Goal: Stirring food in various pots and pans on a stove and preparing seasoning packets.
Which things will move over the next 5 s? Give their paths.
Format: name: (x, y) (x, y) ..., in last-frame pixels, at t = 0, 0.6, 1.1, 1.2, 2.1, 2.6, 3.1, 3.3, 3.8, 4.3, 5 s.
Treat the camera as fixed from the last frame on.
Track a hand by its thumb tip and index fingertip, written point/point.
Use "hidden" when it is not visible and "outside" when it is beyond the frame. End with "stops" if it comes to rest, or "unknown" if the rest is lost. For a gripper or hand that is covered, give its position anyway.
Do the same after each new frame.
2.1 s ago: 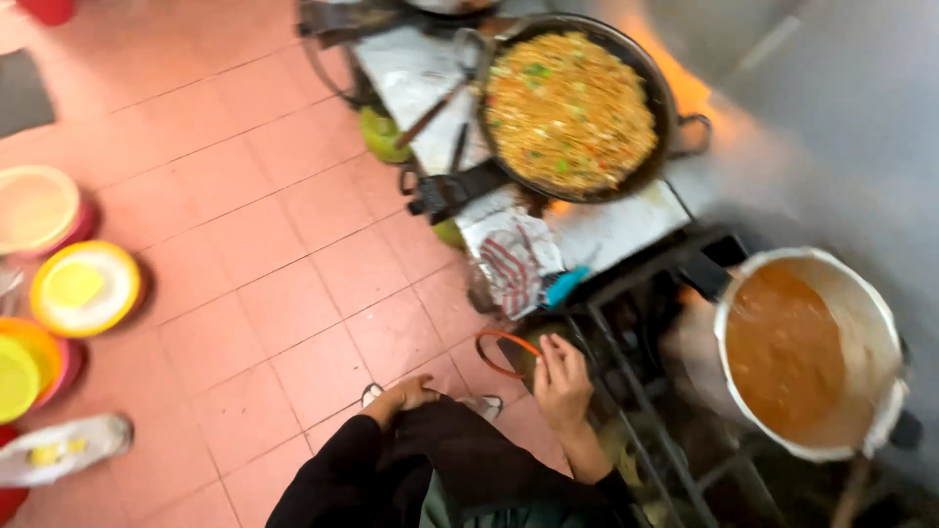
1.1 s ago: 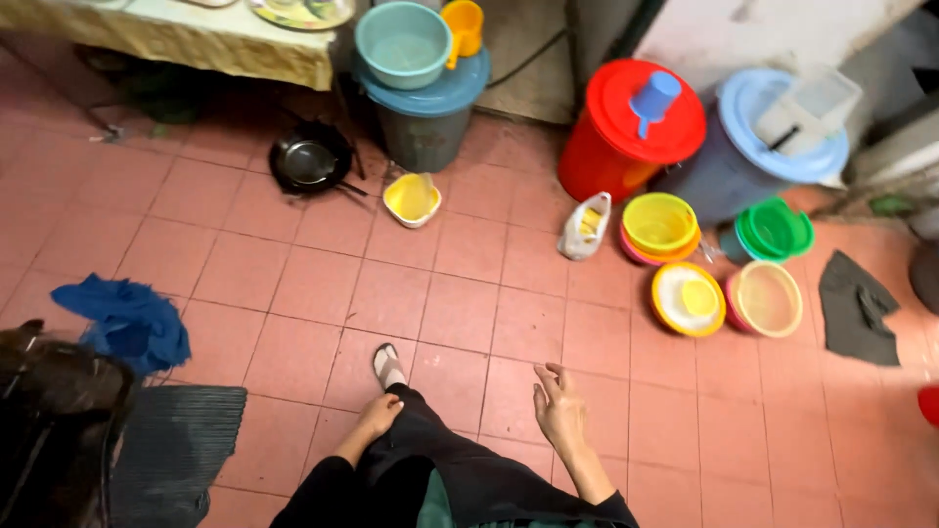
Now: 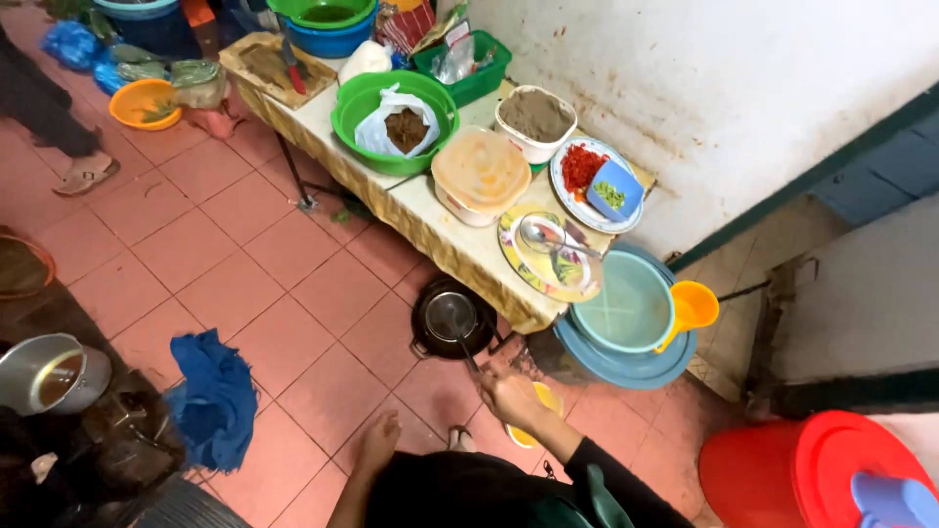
white plastic bag: (398, 125) (398, 125) (410, 119) (408, 113) (398, 126) (389, 132) (451, 84) (526, 182) (653, 471) outside outside
left hand: (399, 427)/(399, 412) (387, 155)/(385, 139) (396, 119)/(390, 113) (405, 109)/(400, 92) (397, 90)/(398, 91) (384, 81)/(390, 83) (436, 33)/(448, 50) (518, 137)/(525, 139) (695, 415)/(700, 423) outside outside
right hand: (481, 388)/(474, 373) (433, 134)/(441, 117) (428, 96)/(424, 82) (423, 91)/(418, 75) (416, 113)/(416, 112) (423, 158)/(424, 163) (499, 135)/(498, 138) (572, 240)/(570, 237) outside outside outside

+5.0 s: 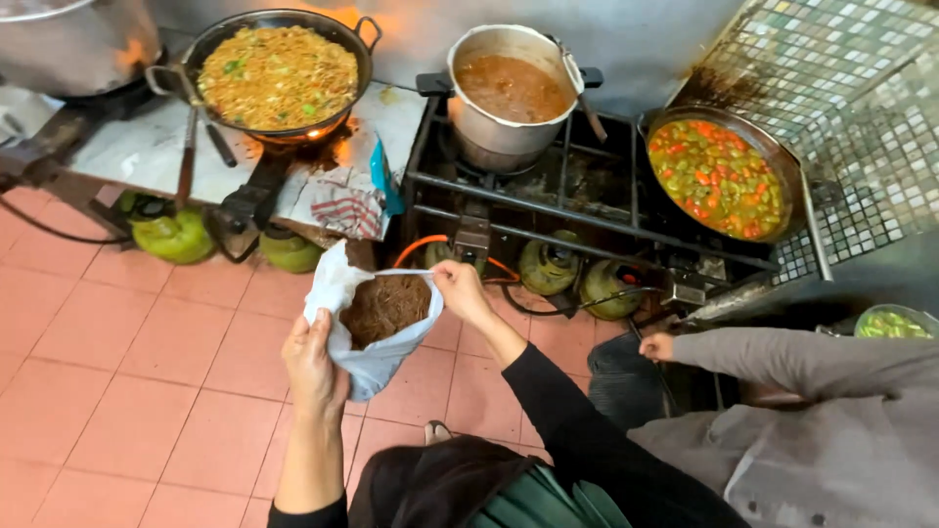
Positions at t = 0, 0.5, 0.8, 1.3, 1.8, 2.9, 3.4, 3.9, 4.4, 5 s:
white plastic bag: (374, 318) (471, 110) (512, 58) (516, 53) (509, 61) (506, 70) (516, 72) (521, 73) (511, 80) (503, 64)
left hand: (320, 310)/(323, 300) (457, 49)/(460, 42) (516, 23)/(517, 21) (521, 22)/(521, 27) (496, 63)/(496, 50) (491, 56)/(485, 49) (511, 69)/(506, 51) (515, 56)/(516, 53) (516, 54)/(518, 54) (498, 78)/(493, 68)
right hand: (437, 279)/(429, 274) (523, 118)/(518, 115) (551, 74)/(553, 67) (525, 43)/(525, 48) (517, 28)/(514, 32) (513, 42)/(512, 47) (521, 40)/(520, 48) (535, 47)/(536, 55) (516, 66)/(533, 54) (511, 22)/(514, 23)

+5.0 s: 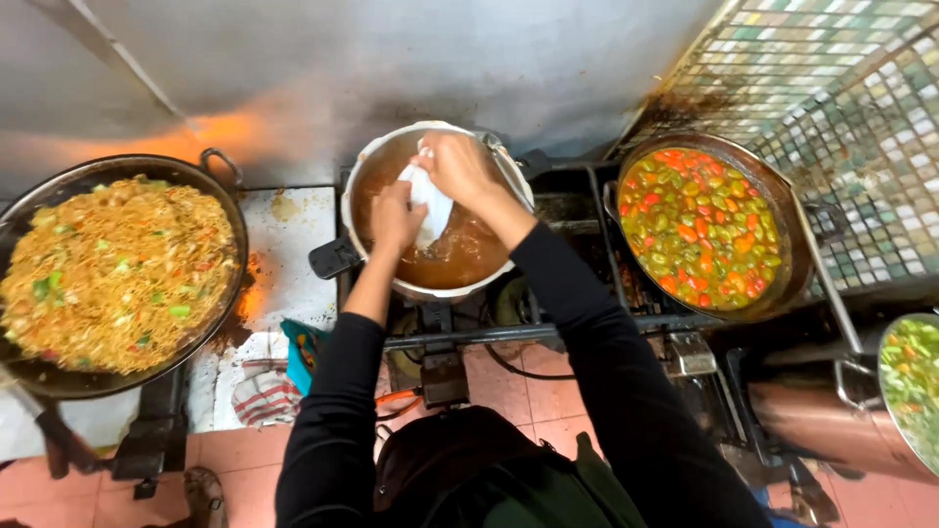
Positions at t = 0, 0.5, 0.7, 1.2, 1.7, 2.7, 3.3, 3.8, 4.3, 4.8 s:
white plastic bag: (425, 202) (446, 187) (449, 175) (449, 180) (452, 167) outside outside outside outside outside
left hand: (423, 210)/(413, 198) (435, 181)/(444, 172) (417, 175)/(412, 152) (435, 197)/(434, 175) (427, 192)/(434, 159) (824, 524)/(836, 490) outside outside outside outside
right hand: (421, 160)/(425, 156) (452, 180)/(450, 172) (465, 169)/(463, 172) (474, 183)/(465, 180) (473, 200)/(470, 185) outside outside outside outside outside

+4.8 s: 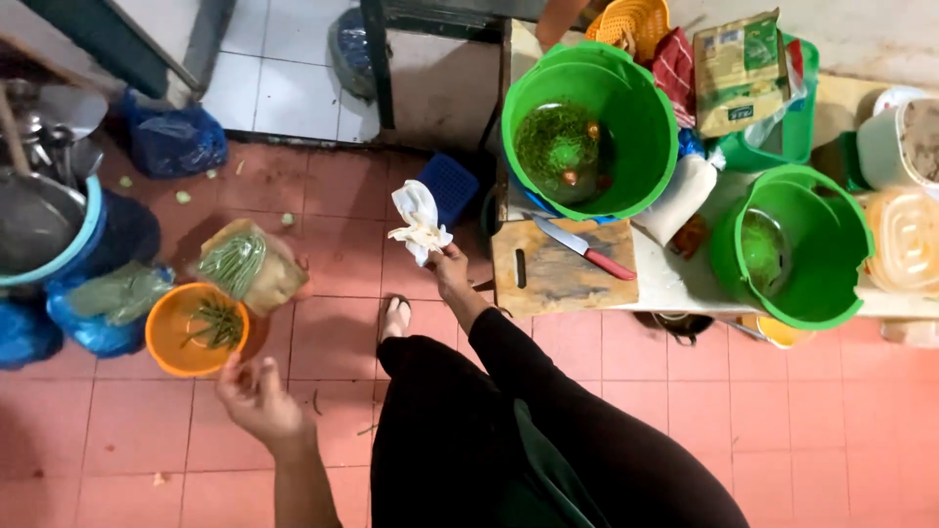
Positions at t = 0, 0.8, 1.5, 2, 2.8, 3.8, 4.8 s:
red cloth with white stripes: (675, 70) (675, 70) (680, 51) (793, 133) outside outside outside
left hand: (268, 365)/(237, 355) (360, 170)/(355, 153) (446, 31)/(448, 14) (646, 138)/(662, 133) (750, 503)/(750, 486) outside outside
right hand: (431, 253)/(431, 240) (406, 212)/(400, 206) (687, 82)/(698, 55) (785, 199)/(802, 175) outside outside outside

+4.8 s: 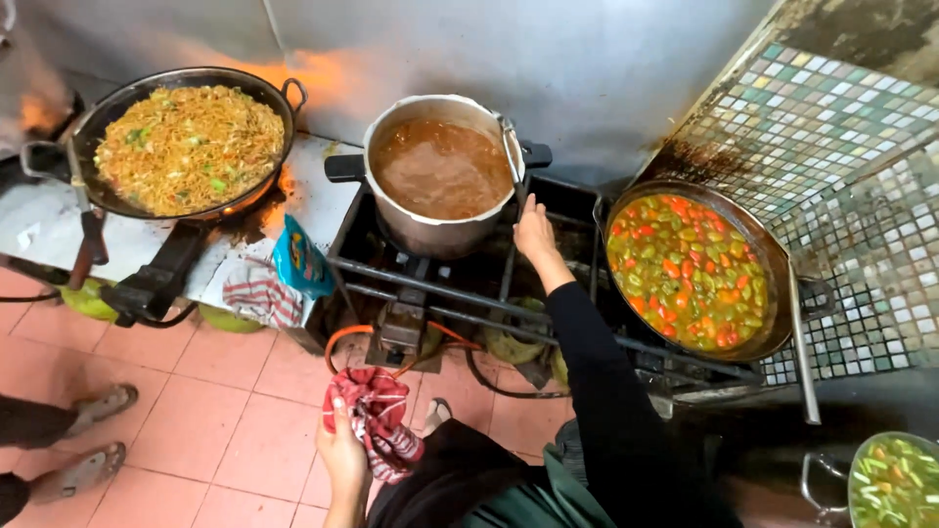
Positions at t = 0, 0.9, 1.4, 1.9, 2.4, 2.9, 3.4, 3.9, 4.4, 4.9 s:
red cloth with white stripes: (376, 418) (329, 165) (344, 176) (322, 183) (321, 211) (313, 178) (335, 207) (328, 279) (323, 280) (346, 278)
metal ladle with dark handle: (516, 164) (507, 165) (498, 200) (458, 207) (466, 189) (476, 162) (485, 146) (481, 178) (474, 189) (471, 142)
left hand: (338, 404)/(341, 388) (327, 159)/(320, 163) (345, 173)/(335, 172) (319, 176)/(309, 170) (309, 207)/(305, 200) (304, 171)/(296, 166) (324, 202)/(315, 195) (312, 277)/(316, 271) (305, 278)/(311, 277) (331, 274)/(336, 270)
right hand: (519, 226)/(534, 195) (515, 164)/(521, 165) (527, 195)/(538, 200) (488, 214)/(490, 212) (501, 213)/(501, 206) (524, 193)/(513, 176) (514, 160)/(509, 153) (524, 178)/(528, 180) (522, 198)/(518, 198) (526, 166)/(520, 153)

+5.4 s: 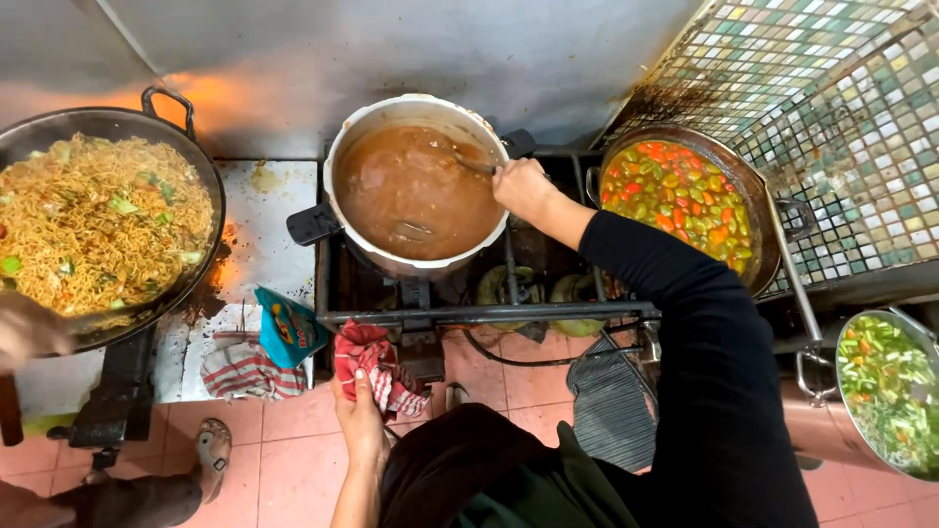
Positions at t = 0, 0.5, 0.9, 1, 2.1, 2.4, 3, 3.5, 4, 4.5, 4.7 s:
red cloth with white stripes: (374, 368) (364, 375) (368, 372) (371, 373) (379, 381) (381, 386) (357, 399) (352, 394) (353, 391) (336, 399) (352, 399)
metal ladle with dark handle: (472, 164) (492, 220) (463, 239) (461, 235) (482, 205) (489, 201) (482, 169) (453, 180) (436, 205) (448, 235) (443, 232)
left hand: (359, 375)/(360, 363) (348, 383)/(352, 375) (353, 378)/(354, 365) (355, 377)/(358, 365) (363, 386)/(365, 371) (368, 389)/(369, 375) (339, 402)/(342, 388) (333, 399)/(336, 382) (333, 394)/(338, 381) (316, 402)/(322, 392) (334, 404)/(339, 389)
right hand: (505, 176)/(505, 165) (529, 205)/(536, 201) (513, 231)/(507, 228) (513, 234)/(505, 235) (544, 255)/(540, 238) (543, 253)/(540, 233) (523, 201)/(526, 190) (483, 187)/(488, 189) (468, 207)/(479, 203) (510, 240)/(500, 240) (513, 252)/(501, 248)

